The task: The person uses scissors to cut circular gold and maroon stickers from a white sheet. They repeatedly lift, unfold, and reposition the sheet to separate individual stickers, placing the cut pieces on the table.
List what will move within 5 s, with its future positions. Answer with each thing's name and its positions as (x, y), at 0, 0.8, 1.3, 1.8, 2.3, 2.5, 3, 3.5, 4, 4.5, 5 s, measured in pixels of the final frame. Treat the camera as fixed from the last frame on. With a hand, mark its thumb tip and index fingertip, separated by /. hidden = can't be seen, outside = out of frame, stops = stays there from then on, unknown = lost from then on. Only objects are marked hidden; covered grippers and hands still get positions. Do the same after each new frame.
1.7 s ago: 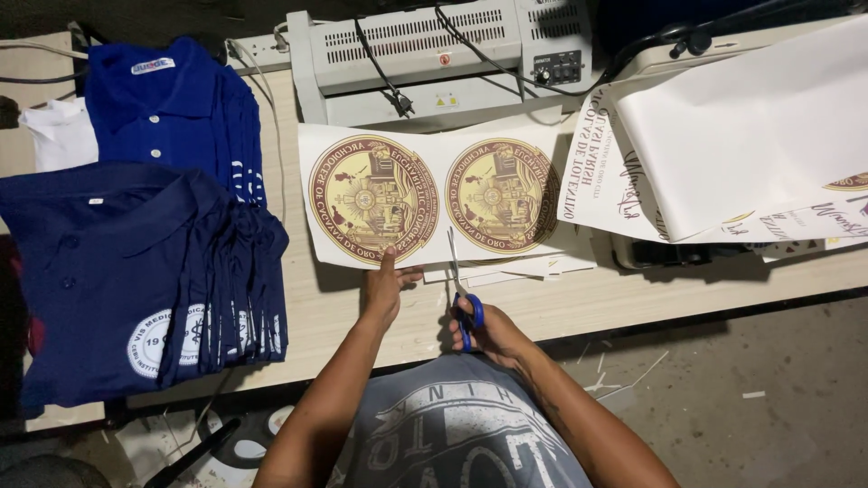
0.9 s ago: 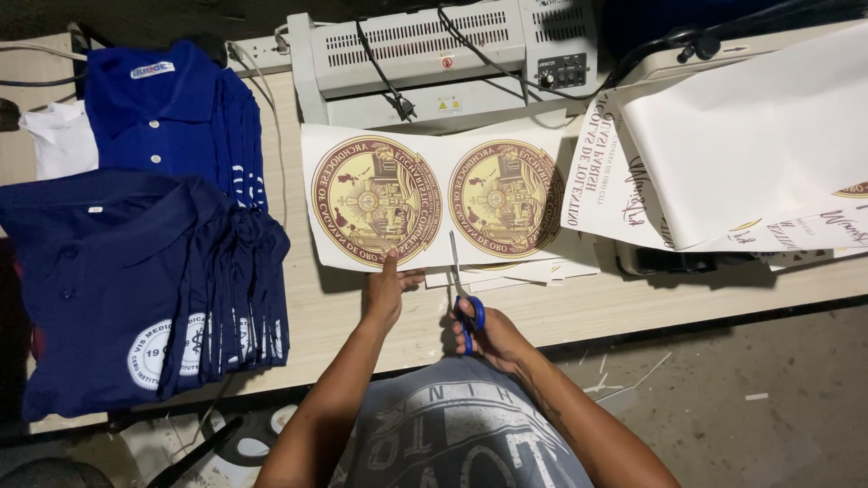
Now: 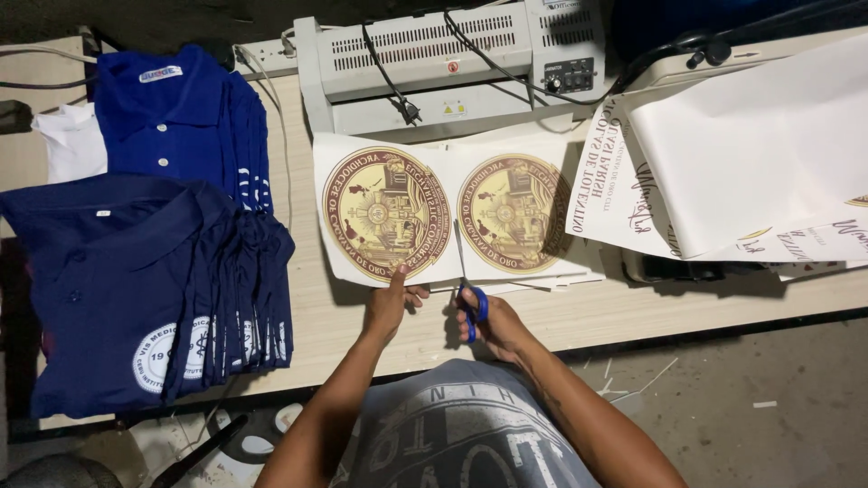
blue-handled scissors: (468, 289) (467, 283) (464, 262) (464, 245) (462, 241) (468, 228) (464, 222) (539, 221) (553, 210) (572, 258) (859, 164)
white sheet with gold and maroon round sticker: (387, 214) (385, 218) (385, 216) (384, 218) (385, 217) (391, 220) (387, 223) (471, 222) (501, 199) (501, 205) (521, 208)
left hand: (402, 265)/(416, 272) (402, 267)/(415, 275) (401, 267)/(417, 275) (402, 268)/(416, 275) (400, 268)/(416, 276) (401, 272)/(416, 279) (402, 273)/(416, 279) (433, 273)/(427, 262) (482, 275)/(483, 247) (513, 201)/(516, 187) (686, 240)/(689, 215)
right hand: (466, 293)/(458, 306) (460, 289)/(456, 300) (460, 265)/(454, 274) (459, 248)/(454, 260) (452, 248)/(447, 259) (457, 233)/(451, 246) (452, 232)/(448, 237) (532, 247)/(536, 241) (552, 242)/(569, 239) (559, 280)/(582, 261) (800, 194)/(834, 197)

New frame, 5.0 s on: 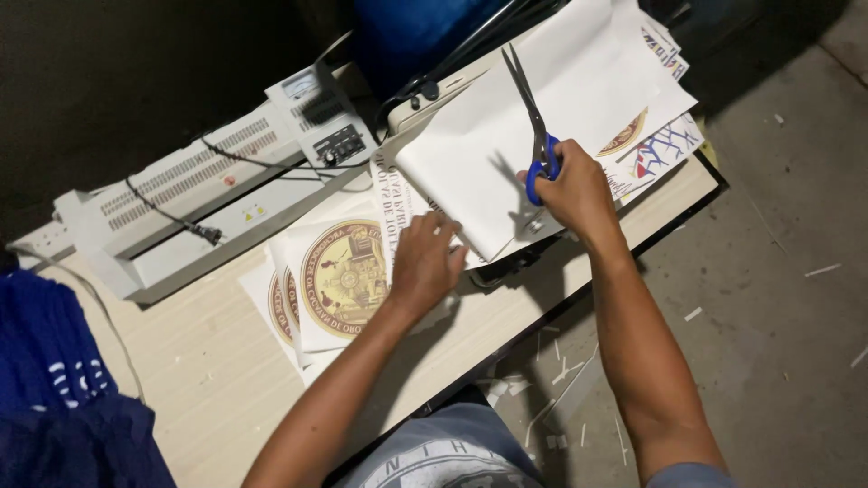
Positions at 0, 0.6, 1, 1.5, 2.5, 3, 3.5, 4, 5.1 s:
blue-handled scissors: (540, 138) (591, 164) (598, 166) (606, 198) (299, 336) (285, 311) (303, 278) (314, 281) (348, 266)
long white strip of gold and maroon stickers: (536, 129) (536, 129) (531, 134) (530, 137) (137, 404) (212, 406) (235, 380) (265, 349) (48, 404)
white sheet with gold and maroon round sticker: hidden hidden hidden hidden (119, 389) (104, 423) (139, 389) (194, 371) (182, 340)
left hand: (467, 249)/(458, 227) (511, 259)/(500, 227) (490, 232)/(485, 231) (369, 180)/(372, 180) outside outside/(93, 486) (190, 478)/(194, 441) outside outside
right hand: (517, 178)/(545, 167) (563, 190)/(584, 198) (567, 193)/(587, 199) (578, 212)/(577, 211) (292, 340)/(298, 346) (284, 343)/(302, 320) (297, 303)/(306, 294) (310, 303)/(315, 296) (336, 292)/(343, 281)

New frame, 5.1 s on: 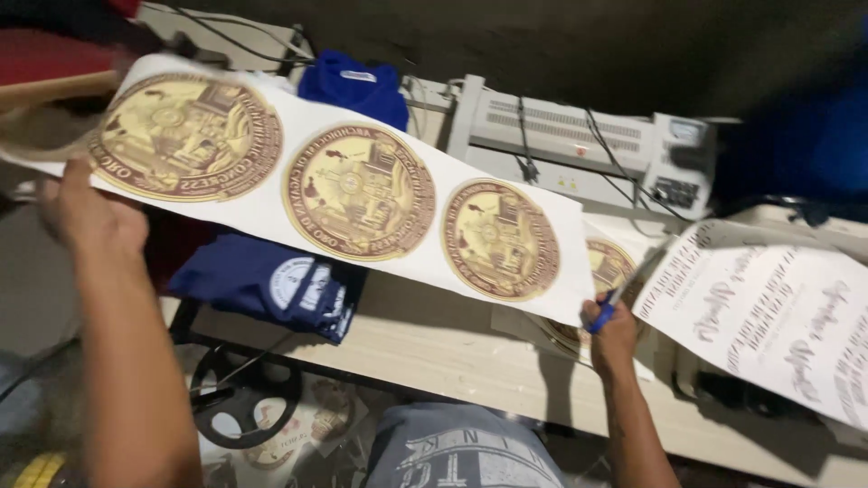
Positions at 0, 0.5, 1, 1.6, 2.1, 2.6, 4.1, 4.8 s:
blue-handled scissors: (617, 296) (631, 313) (663, 329) (485, 350) (477, 340) (477, 337) (488, 314) (490, 303)
long white strip of gold and maroon stickers: (346, 190) (356, 199) (395, 202) (392, 206) (395, 211) (391, 217) (389, 233) (387, 236)
white sheet with gold and maroon round sticker: (500, 241) (504, 254) (555, 245) (544, 238) (544, 243) (540, 252) (541, 282) (542, 285)
left hand: (79, 159)/(68, 140) (436, 350)/(433, 320) (462, 285)/(468, 283) (471, 278)/(471, 270) (468, 285)/(465, 274) (461, 291)/(459, 292) (465, 316)/(465, 317) (463, 326)/(462, 326)
right hand: (587, 303)/(597, 301) (599, 309)/(612, 309) (630, 346)/(661, 332) (476, 360)/(475, 374) (465, 350)/(466, 363) (465, 349)/(467, 362) (475, 316)/(468, 328) (475, 305)/(469, 317)

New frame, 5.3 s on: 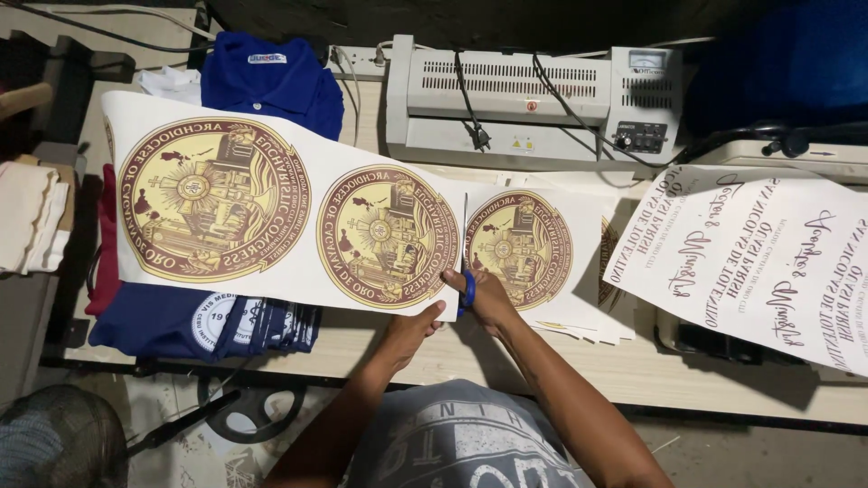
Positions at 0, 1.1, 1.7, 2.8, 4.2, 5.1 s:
blue-handled scissors: (465, 267) (471, 250) stops
long white strip of gold and maroon stickers: (339, 221) (308, 215) (301, 213) (296, 211) stops
right hand: (448, 272)/(445, 283) (451, 254)/(445, 264) (449, 254)/(444, 265) (451, 255)/(445, 265) (455, 268)/(452, 270) (453, 269)/(451, 265)

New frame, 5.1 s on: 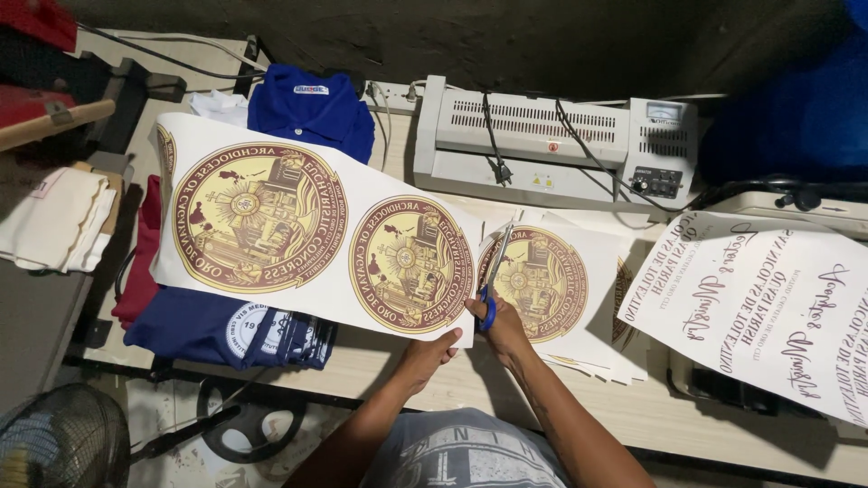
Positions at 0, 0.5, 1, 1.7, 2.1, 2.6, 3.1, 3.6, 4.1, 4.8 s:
long white strip of gold and maroon stickers: (323, 237) (321, 236) (325, 237) (324, 232) (324, 231) (321, 233) (320, 233) (318, 233) (318, 234) (303, 230)

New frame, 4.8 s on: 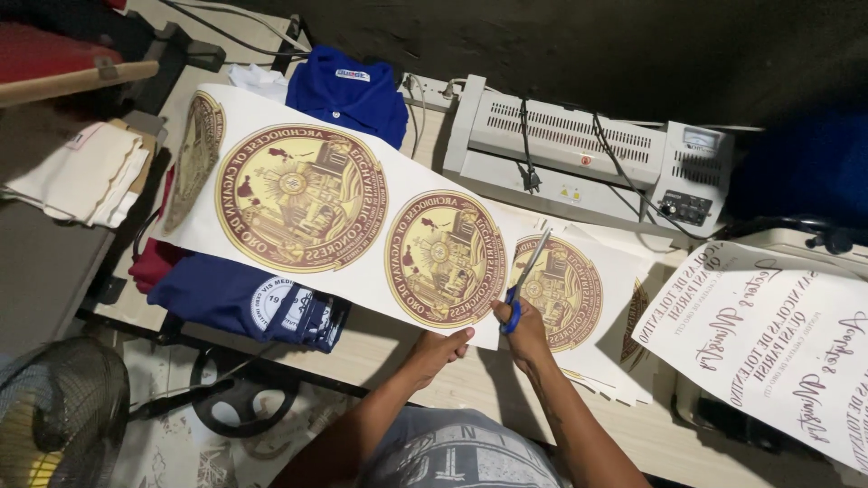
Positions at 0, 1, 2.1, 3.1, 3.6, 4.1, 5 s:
blue-handled scissors: (519, 287) (567, 298) (534, 396) (515, 353) (510, 346) (513, 326) (518, 300)
long white strip of gold and maroon stickers: (330, 214) (361, 223) (430, 216) (429, 231) (422, 230) (413, 227) (416, 222)
left hand: (471, 332)/(469, 334) (427, 303)/(429, 317) (488, 292)/(493, 294) (487, 306)/(486, 332) (481, 310)/(484, 318) stops
right hand: (492, 302)/(494, 308) (547, 315)/(551, 315) (532, 417)/(533, 431) (508, 355)/(500, 370) (501, 348)/(497, 363) (505, 325)/(498, 341) (507, 299)/(499, 302)

